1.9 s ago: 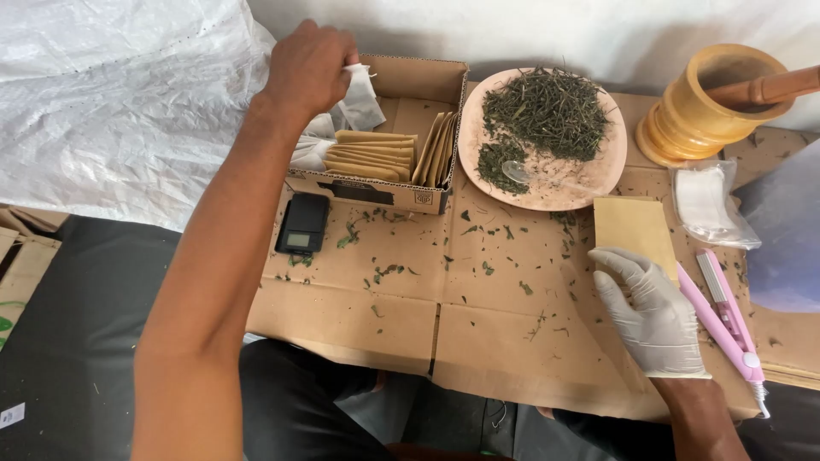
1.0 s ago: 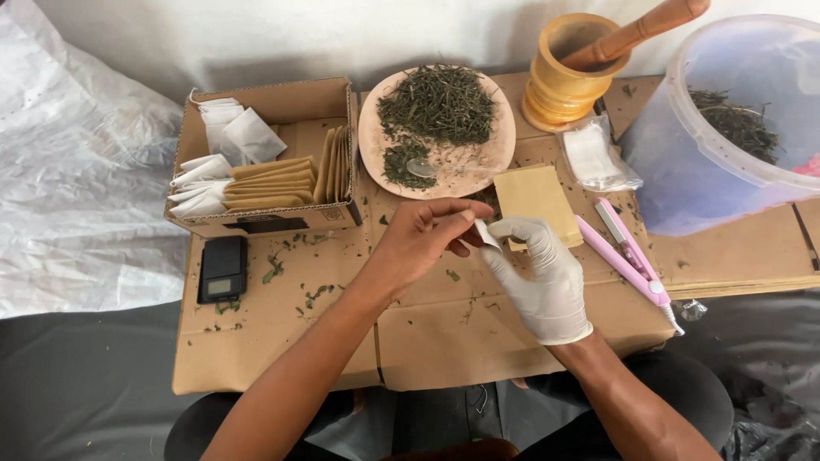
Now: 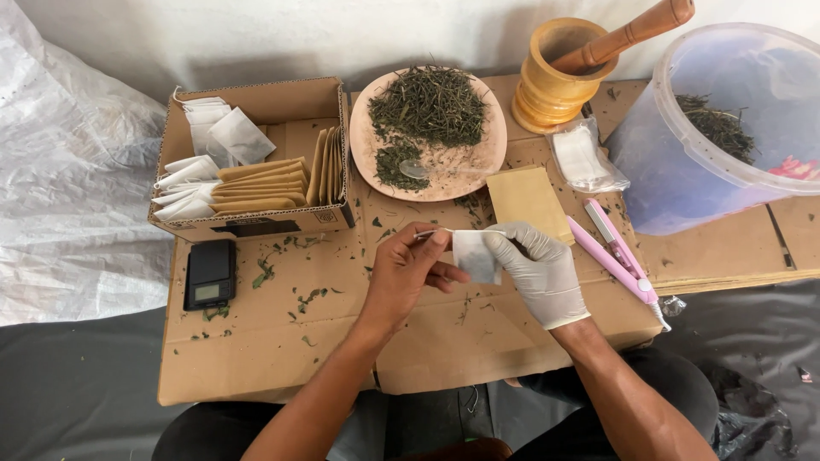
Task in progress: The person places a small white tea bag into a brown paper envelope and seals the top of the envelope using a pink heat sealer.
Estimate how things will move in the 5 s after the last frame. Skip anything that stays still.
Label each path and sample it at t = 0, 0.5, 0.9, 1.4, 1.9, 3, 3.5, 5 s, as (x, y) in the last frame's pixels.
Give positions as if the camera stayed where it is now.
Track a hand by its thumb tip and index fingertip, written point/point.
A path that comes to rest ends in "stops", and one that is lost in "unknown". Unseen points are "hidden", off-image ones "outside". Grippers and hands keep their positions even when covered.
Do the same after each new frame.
small white tea bag: (475, 256) (480, 253) (483, 247) (460, 261) (384, 246) (420, 271) (422, 271) hidden
pink heat sealer: (615, 255) (615, 255) (615, 255) (615, 255) (600, 240) (446, 245) (441, 248) (420, 262)
left hand: (444, 233)/(452, 239) (420, 227)/(433, 219) (470, 284)/(467, 245) (449, 268)/(431, 211) (372, 254)/(361, 201) (407, 265)/(404, 220) (409, 264)/(403, 220) (401, 281)/(401, 243)
right hand: (482, 227)/(484, 230) (486, 233)/(488, 233) (489, 216)/(492, 224) (480, 229)/(476, 217) (593, 265)/(608, 236) (455, 271)/(449, 229) (454, 268)/(448, 236) (442, 278)/(427, 241)

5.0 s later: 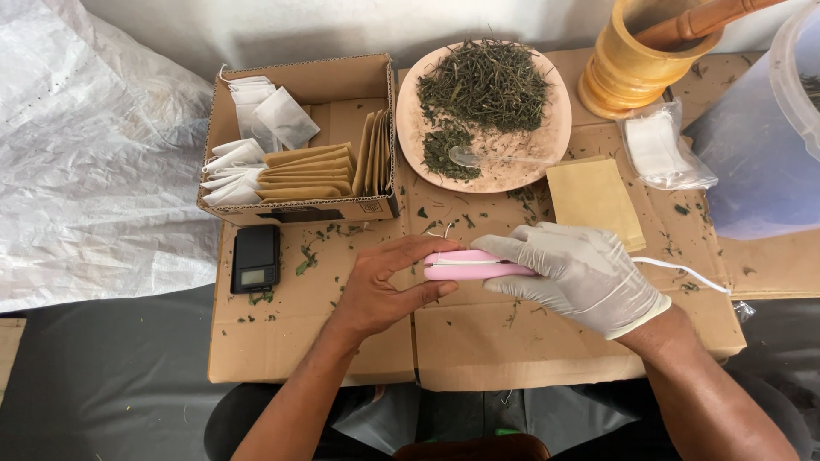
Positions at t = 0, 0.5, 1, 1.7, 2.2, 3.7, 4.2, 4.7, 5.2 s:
pink heat sealer: (474, 265) (472, 264) (468, 263) (466, 264) (468, 244) (460, 236) stops
left hand: (454, 285)/(455, 245) (448, 283)/(452, 244) (446, 280)/(450, 244) (445, 281)/(449, 244) (440, 260)/(395, 185) (450, 252)/(447, 244) stops
right hand: (497, 282)/(482, 242) (492, 277)/(477, 235) (491, 272)/(478, 238) (487, 271)/(476, 239) (480, 270)/(474, 236) (476, 251)/(467, 254) stops

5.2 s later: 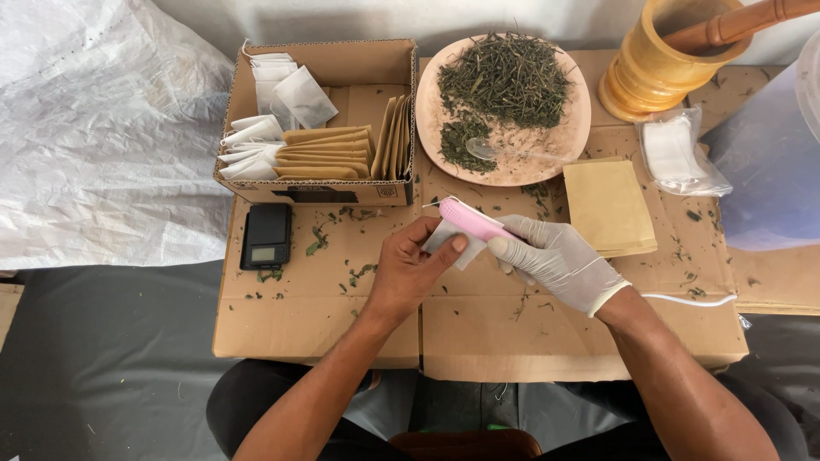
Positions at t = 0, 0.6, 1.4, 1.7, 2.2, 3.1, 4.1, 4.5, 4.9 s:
pink heat sealer: (478, 224) (491, 219) (489, 224) (488, 223) (488, 224) (484, 232) (632, 207) (705, 212) (689, 233)
left hand: (466, 238)/(464, 230) (473, 247)/(469, 224) (466, 249)/(467, 233) (467, 248)/(469, 232) (463, 252)/(465, 238) (466, 249)/(471, 240) (455, 248)/(459, 242) (451, 246)/(459, 233) (447, 244)/(453, 231)
right hand: (488, 244)/(480, 239) (489, 232)/(486, 219) (488, 245)/(492, 222) (487, 245)/(490, 222) (487, 244)/(489, 222) (487, 254)/(487, 228) (631, 240)/(650, 189) (685, 233)/(713, 203) (674, 254)/(699, 254)

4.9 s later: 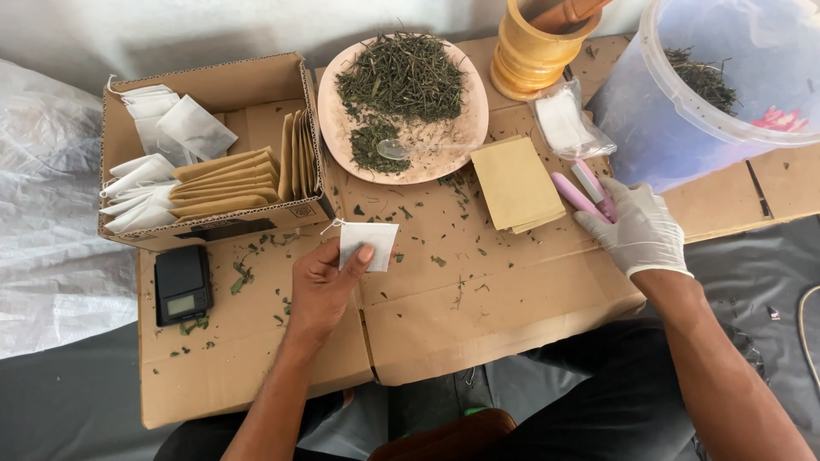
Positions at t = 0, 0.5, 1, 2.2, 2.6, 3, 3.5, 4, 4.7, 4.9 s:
small white tea bag: (366, 246) (366, 245) (365, 247) (367, 248) (368, 248) (364, 248) (371, 261) (383, 262) (371, 269) (379, 268)
pink heat sealer: (587, 195) (589, 197) (583, 219) stops
brown paper envelope: (518, 183) (518, 183) (518, 183) (518, 182) (523, 178) (538, 161) (387, 255) (374, 277) (362, 293) (370, 290)
left hand: (369, 252)/(376, 237) (368, 251)/(378, 237) (374, 247)/(376, 242) (372, 248)/(375, 245) (372, 248)/(375, 245) (362, 252)/(375, 231) (377, 268)/(383, 255) (385, 271)/(391, 258) (377, 272)/(388, 269) (379, 270)/(391, 263)
right hand: (582, 215)/(602, 211) (560, 201)/(577, 193) (469, 211)/(514, 122) (532, 226)/(525, 186) (558, 210)/(543, 204) (594, 170)/(573, 153) (437, 221)/(422, 220) (409, 240)/(387, 199) (385, 244)/(354, 235) (404, 247)/(369, 256)

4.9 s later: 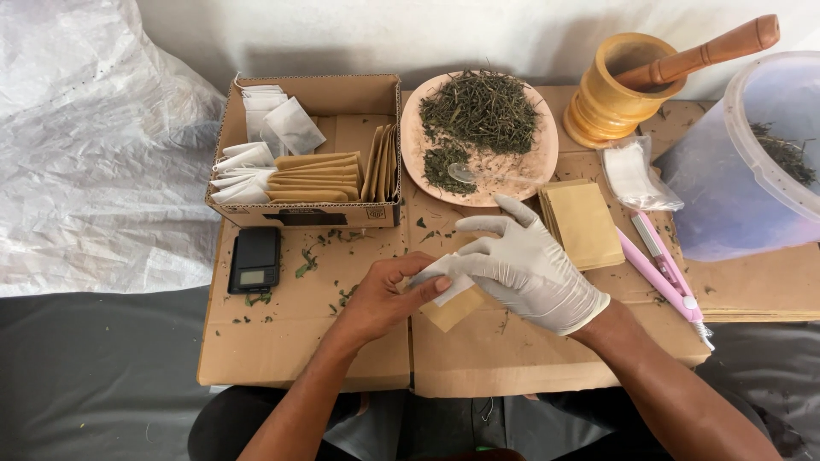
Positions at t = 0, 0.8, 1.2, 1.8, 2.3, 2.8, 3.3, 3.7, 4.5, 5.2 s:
small white tea bag: (447, 278) (483, 270) (486, 289) (491, 316) (503, 323) (514, 329) (520, 292) (526, 254) (500, 263) (477, 243)
brown paper envelope: (455, 292) (453, 273) (445, 265) (459, 299) (475, 302) (473, 308) (479, 307) (457, 287) (469, 293) (456, 268)
left hand: (447, 279)/(456, 276) (426, 270)/(437, 268) (460, 287)/(441, 279) (447, 280)/(441, 288) (470, 306)/(459, 304) (464, 327)/(492, 261) (468, 322)/(501, 261) (471, 312)/(456, 245) (490, 318)/(468, 249) (472, 290)/(445, 216)
right hand: (475, 263)/(443, 265) (476, 272)/(474, 254) (465, 280)/(476, 279) (458, 284)/(475, 299) (485, 283)/(502, 292) (494, 313)/(503, 309) (503, 296)/(511, 296) (524, 255)/(526, 246) (505, 260)/(502, 249) (480, 247)/(470, 243)

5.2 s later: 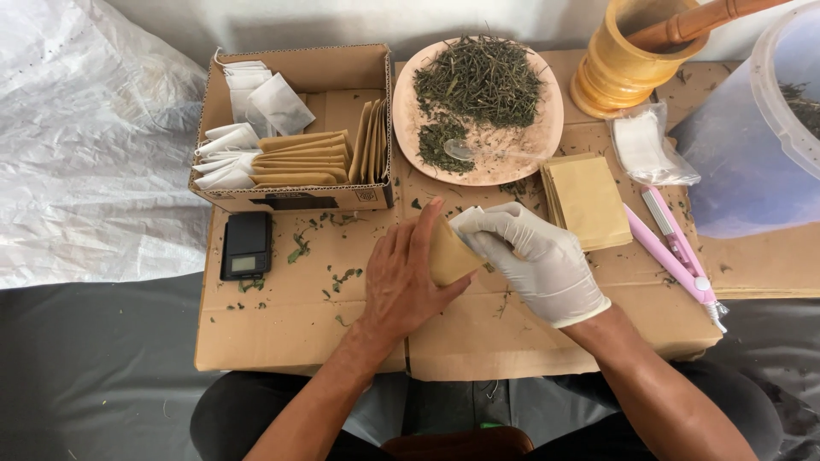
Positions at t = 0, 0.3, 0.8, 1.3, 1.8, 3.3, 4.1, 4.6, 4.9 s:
small white tea bag: (469, 227) (483, 212) (491, 203) (478, 211) hidden hidden hidden hidden hidden
brown paper envelope: (450, 252) (461, 232) (472, 218) (460, 220) (449, 221) (496, 241) (488, 210) (487, 229) (480, 254)
left hand: (468, 274)/(437, 197) (473, 252)/(452, 178) (483, 224)/(479, 172) (476, 221)/(463, 179) (468, 221)/(455, 187) (487, 265)/(499, 234) (473, 237)/(481, 224) (469, 237)/(477, 233) (472, 223)/(478, 210)
right hand: (472, 231)/(461, 226) (490, 218)/(494, 170) (489, 208)/(493, 200) (481, 220)/(475, 204) (440, 240)/(451, 207) (533, 263)/(510, 248) (504, 219)/(508, 170) (497, 205)/(501, 203) (491, 227)/(491, 224)

